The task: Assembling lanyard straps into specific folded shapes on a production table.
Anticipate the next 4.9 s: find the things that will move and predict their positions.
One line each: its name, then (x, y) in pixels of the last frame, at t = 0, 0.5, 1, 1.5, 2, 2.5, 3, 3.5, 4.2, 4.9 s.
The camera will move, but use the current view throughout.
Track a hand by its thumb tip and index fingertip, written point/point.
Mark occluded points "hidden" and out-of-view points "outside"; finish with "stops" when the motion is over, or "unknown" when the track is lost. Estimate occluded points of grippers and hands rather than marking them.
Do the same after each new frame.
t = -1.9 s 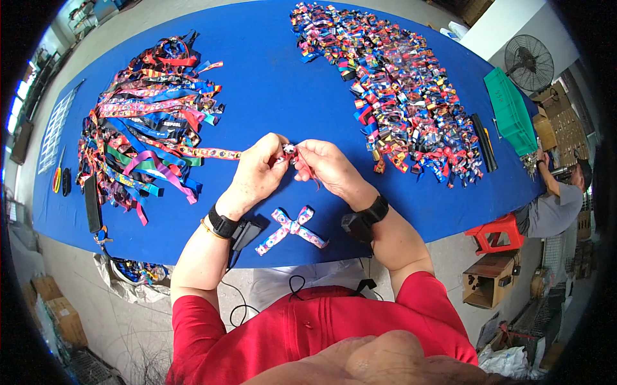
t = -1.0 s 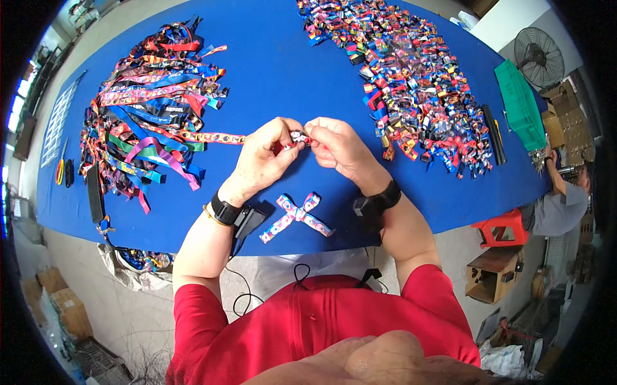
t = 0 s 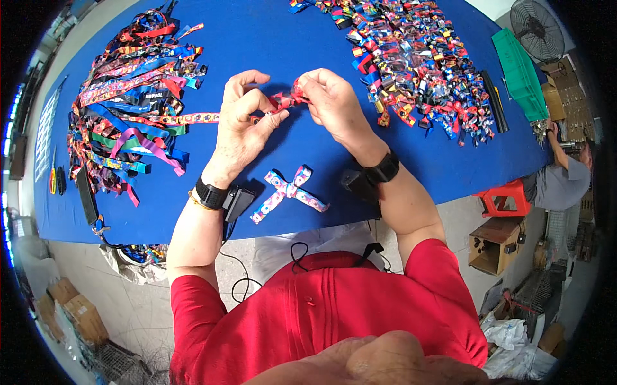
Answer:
red patterned lanyard strap bow: (285, 101) (287, 99) (286, 100) (287, 101) (282, 100) (283, 105) (287, 112) (290, 114) (287, 111) (283, 98)
left hand: (284, 115)/(268, 114) (281, 103)/(282, 98) (273, 106)/(276, 94) (262, 92)/(268, 89) (273, 103)/(278, 99) (276, 104)/(281, 104) (283, 112)/(285, 116) (287, 118)/(286, 123) (285, 115)/(282, 118) (270, 97)/(273, 103)
right hand: (300, 82)/(297, 88) (298, 87)/(297, 91) (300, 83)/(301, 88) (300, 84)/(298, 88) (295, 95)/(293, 96) (292, 103)/(290, 101) (295, 105)/(292, 105) (299, 103)/(296, 101) (290, 109)/(289, 104) (297, 93)/(295, 90)

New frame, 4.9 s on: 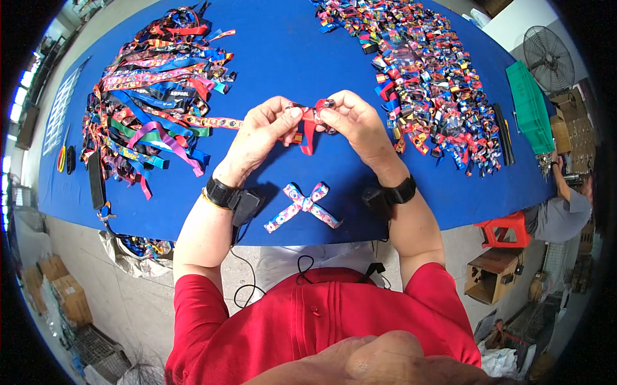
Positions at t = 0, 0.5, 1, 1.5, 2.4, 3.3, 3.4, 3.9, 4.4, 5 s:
left hand: (298, 112)/(300, 118) (295, 114)/(292, 117) (297, 106)/(303, 109) (300, 111)/(304, 119) (306, 115)/(307, 130) (310, 122)/(310, 131) (310, 122)/(309, 131) (309, 121)/(308, 125) (303, 114)/(307, 121) (295, 106)/(296, 111)

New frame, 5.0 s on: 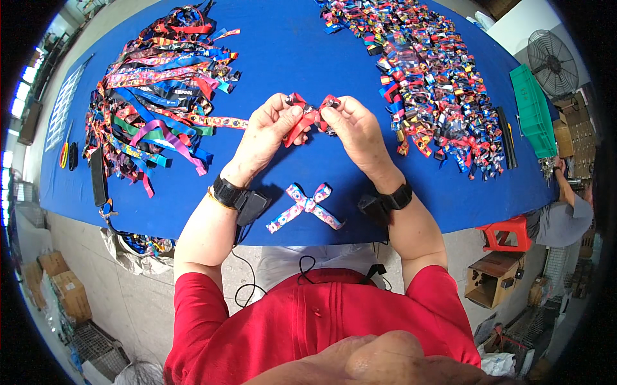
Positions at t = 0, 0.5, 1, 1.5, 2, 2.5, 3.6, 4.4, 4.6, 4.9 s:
red patterned lanyard strap bow: (311, 114) (310, 116) (312, 115) (320, 109) (310, 117) (313, 124) (318, 133) (315, 124) stops
left hand: (299, 107)/(300, 111) (297, 106)/(299, 111) (296, 107)/(300, 108) (289, 102)/(281, 95) (306, 115)/(307, 116) (304, 119)/(308, 123) (318, 131)/(316, 136) (311, 118)/(310, 119) (313, 121)/(311, 121) (312, 125)/(306, 125)
right hand: (326, 110)/(324, 112) (321, 113)/(320, 114) (325, 111)/(324, 114) (333, 105)/(333, 107) (329, 112)/(318, 110) (326, 114)/(325, 111) (321, 118)/(324, 120) (320, 119)/(321, 119) (322, 120)/(322, 121) (320, 123)/(321, 125)

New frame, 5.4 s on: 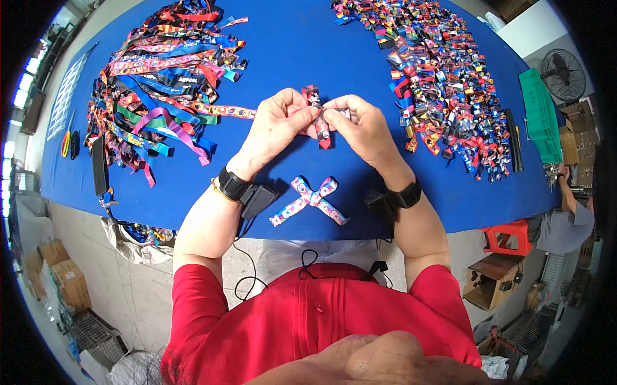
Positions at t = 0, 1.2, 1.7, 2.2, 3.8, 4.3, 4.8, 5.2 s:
red patterned lanyard strap bow: (318, 114) (317, 126) (335, 141) (341, 151) (341, 147) (338, 144) stops
left hand: (315, 111)/(310, 112) (301, 134)/(301, 135) (284, 150)/(289, 139) (323, 173)/(336, 147) (312, 162)/(339, 148) (304, 160)/(336, 144) (297, 183)/(279, 157) (290, 190)/(273, 160)
right hand: (327, 112)/(328, 111) (328, 118)/(328, 117) (360, 134)/(372, 122) (348, 173)/(356, 164) (344, 172)/(346, 157) (347, 161)/(347, 155) (348, 157)/(348, 155) (347, 138)/(352, 123)

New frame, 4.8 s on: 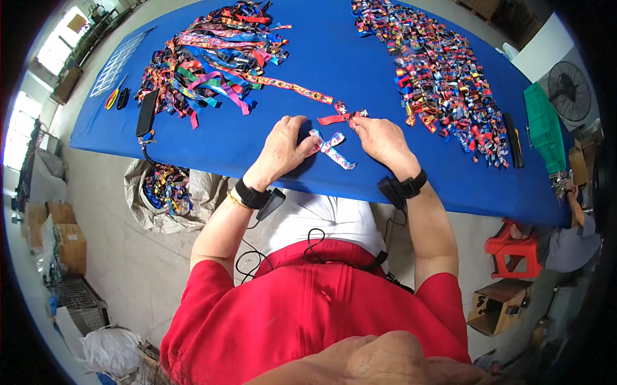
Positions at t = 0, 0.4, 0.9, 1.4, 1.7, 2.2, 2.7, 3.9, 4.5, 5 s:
red patterned lanyard strap bow: (347, 116) (348, 117) (348, 120) (329, 137) (323, 149) (325, 146) stops
left hand: (316, 140)/(304, 120) (309, 146)/(299, 121) (303, 149)/(298, 125) (296, 142)/(299, 123) (293, 140)/(299, 125) (312, 162)/(324, 144) (312, 168)/(323, 148) (309, 166)/(325, 149) (301, 163)/(322, 143) (302, 167)/(322, 143)
right hand: (358, 125)/(359, 127) (359, 113)/(364, 104) (354, 119)/(362, 118) (344, 133)/(350, 134) (330, 147)/(336, 145) (329, 144)/(335, 140) (338, 163)/(330, 145) (337, 174)/(334, 147) (338, 170)/(334, 147) (334, 174)/(333, 146)

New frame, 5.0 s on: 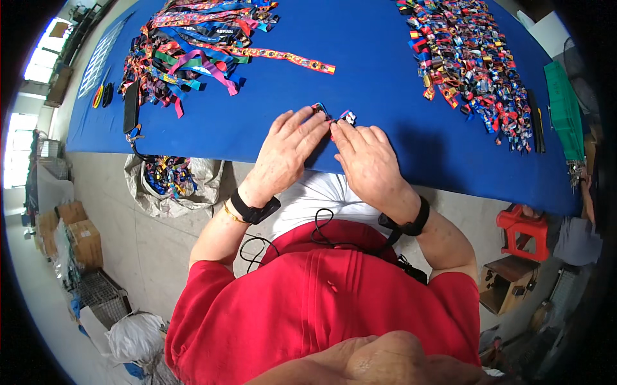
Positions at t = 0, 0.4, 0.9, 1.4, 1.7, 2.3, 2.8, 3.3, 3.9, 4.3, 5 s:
left hand: (304, 149)/(325, 122) (311, 152)/(333, 129) (312, 147)/(334, 128) (311, 148)/(333, 128) (312, 149)/(332, 128) (315, 155)/(340, 136) (324, 155)/(343, 139) (323, 157)/(342, 140) (323, 157)/(342, 138) (304, 161)/(324, 137) (291, 150)/(308, 134)
right hand: (340, 157)/(338, 125) (348, 158)/(344, 132) (361, 159)/(361, 142) (352, 156)/(353, 148) (351, 156)/(354, 150) (364, 151)/(369, 153) (362, 152)/(356, 144) (362, 162)/(360, 155) (359, 150)/(337, 127) (361, 148)/(336, 126) (355, 148)/(336, 127)

